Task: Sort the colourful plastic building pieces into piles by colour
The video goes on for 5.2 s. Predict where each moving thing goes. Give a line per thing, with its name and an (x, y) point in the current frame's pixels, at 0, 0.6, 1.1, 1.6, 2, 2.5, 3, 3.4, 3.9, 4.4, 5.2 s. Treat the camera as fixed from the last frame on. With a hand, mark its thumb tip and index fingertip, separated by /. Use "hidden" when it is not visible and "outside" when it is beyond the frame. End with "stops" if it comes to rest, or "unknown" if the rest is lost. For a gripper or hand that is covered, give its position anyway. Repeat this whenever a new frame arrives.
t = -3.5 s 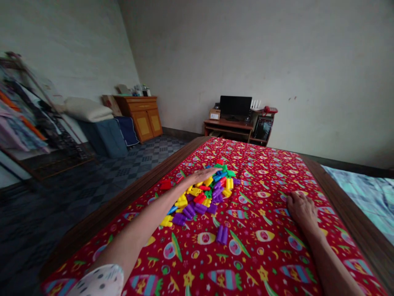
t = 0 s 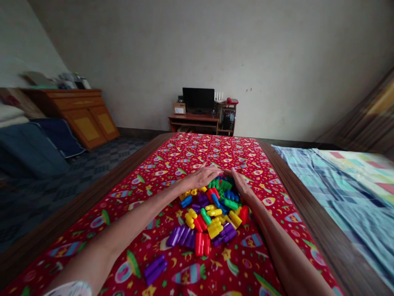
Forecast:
heap of colourful plastic building pieces: (211, 212) (209, 198) (198, 198) (204, 200) (197, 202) stops
green plastic building piece: hidden hidden hidden hidden hidden (245, 167) (254, 172) (257, 169) stops
left hand: (219, 174)/(225, 176) (204, 228)/(216, 224) (241, 223)/(240, 220) (205, 202)/(210, 199) (199, 194)/(200, 199) stops
right hand: (233, 168)/(220, 172) (236, 159)/(220, 165) (232, 169)/(227, 171) (223, 185)/(219, 179) (219, 181)/(214, 176) (241, 169)/(243, 164) (256, 177)/(253, 176) (247, 177)/(246, 174) (259, 178)/(255, 173) (236, 175)/(232, 173) (261, 171)/(262, 170)

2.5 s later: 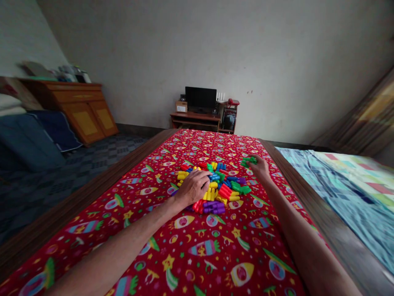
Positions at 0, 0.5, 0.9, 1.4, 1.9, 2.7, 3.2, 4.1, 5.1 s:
green plastic building piece: (249, 161) (256, 166) (259, 163) stops
blue plastic building piece: hidden hidden hidden hidden hidden hidden hidden (220, 166) (210, 156)
left hand: (209, 182)/(209, 187) (209, 182)/(209, 187) (209, 182)/(210, 187) (208, 182)/(210, 186) (208, 182)/(209, 187) (208, 182)/(209, 186) (208, 182)/(208, 187) (205, 181)/(212, 181) (205, 171)/(203, 175)
right hand: (246, 161)/(247, 157) (259, 170)/(256, 170) (251, 170)/(249, 168) (261, 171)/(257, 167) (241, 167)/(237, 165) (264, 165)/(264, 164) (218, 172)/(214, 166) (262, 161)/(261, 159) (213, 170)/(215, 177)

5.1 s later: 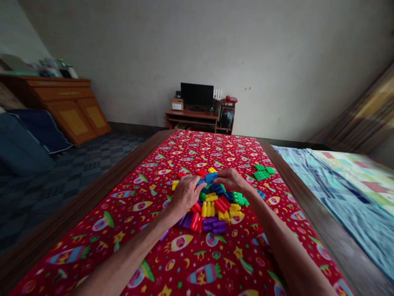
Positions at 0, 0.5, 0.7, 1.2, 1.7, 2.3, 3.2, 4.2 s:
blue plastic building piece: (211, 177) (237, 161) (237, 167) stops
blue plastic building piece: (201, 183) (198, 181) (196, 181) (195, 183) (194, 182) (195, 183) (199, 186) (238, 173)
left hand: (204, 182)/(201, 186) (200, 182)/(200, 179) (198, 182)/(200, 177) (196, 183)/(199, 181) (197, 183)/(199, 181) (196, 183)/(199, 182) (200, 186)/(197, 174) (201, 184)/(201, 184)
right hand: (212, 182)/(215, 187) (245, 170)/(242, 174) (244, 169)/(242, 175) (232, 163)/(228, 164) (257, 177)/(255, 174) (260, 175)/(253, 175) (200, 191)/(194, 188) (207, 189)/(203, 187)

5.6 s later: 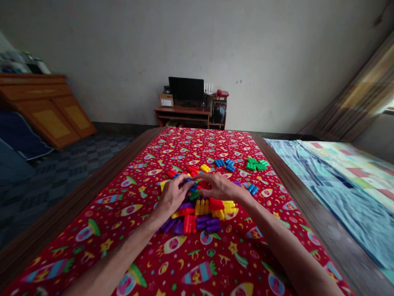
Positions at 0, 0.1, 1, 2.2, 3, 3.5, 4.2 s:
purple plastic building piece: (237, 183) (237, 183) (237, 183) hidden (269, 184) (274, 188) (274, 188)
bunch of purple plastic building pieces: (208, 224) (208, 224) (208, 224) (208, 224) (208, 224) (208, 224) (201, 229)
left hand: (194, 179)/(191, 180) (188, 175)/(186, 177) (195, 185)/(202, 186) (202, 202)/(209, 190) (201, 200)/(202, 197) (199, 200)/(202, 195) (182, 184)/(187, 184)
right hand: (202, 191)/(193, 181) (202, 194)/(192, 180) (243, 165)/(239, 164) unknown

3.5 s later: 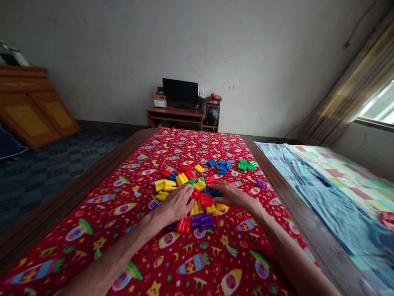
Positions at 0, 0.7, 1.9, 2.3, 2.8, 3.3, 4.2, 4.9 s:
bunch of purple plastic building pieces: (202, 221) (194, 224) (248, 178) (256, 181) stops
green plastic building piece: hidden (223, 198) (223, 198) (223, 198) (231, 171) (248, 164) hidden hidden
green plastic building piece: hidden (233, 194) (233, 194) (233, 194) (233, 194) (233, 194) (250, 155) hidden
left hand: (192, 198)/(196, 193) (176, 183)/(181, 183) (189, 183)/(187, 185) (185, 187)/(189, 183) (187, 187)/(192, 188) (189, 191)/(193, 191) (187, 195)/(194, 191) (186, 191)/(194, 189)
right hand: (213, 198)/(208, 188) (198, 228)/(191, 223) (246, 175)/(248, 178) (227, 190)/(222, 189) (232, 175)/(229, 170) (249, 161)/(251, 164) (246, 155)/(248, 151) (220, 192)/(214, 184)

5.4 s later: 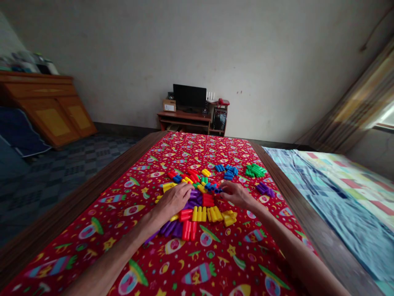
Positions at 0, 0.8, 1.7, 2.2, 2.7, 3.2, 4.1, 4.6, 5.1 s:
blue plastic building piece: (218, 191) (230, 191) (228, 176) (228, 176) hidden hidden hidden hidden hidden
purple plastic building piece: hidden hidden hidden (201, 181) (235, 175) (271, 193) (272, 193) (272, 193) hidden
purple plastic building piece: hidden hidden hidden hidden hidden hidden hidden (203, 196) (278, 199)
left hand: (188, 190)/(194, 191) (192, 193)/(196, 192) (192, 193)/(196, 192) (194, 188)/(196, 179) (190, 191)/(195, 188) (193, 196)/(198, 192) (192, 191)/(195, 182) (197, 186)/(198, 183) (191, 186)/(197, 186)
right hand: (221, 196)/(218, 191) (237, 191)/(233, 191) (228, 169)/(226, 168) (204, 184)/(200, 183) (240, 176)/(241, 182) (271, 184)/(274, 194) (199, 206)/(193, 203) (208, 193)/(203, 190) unknown

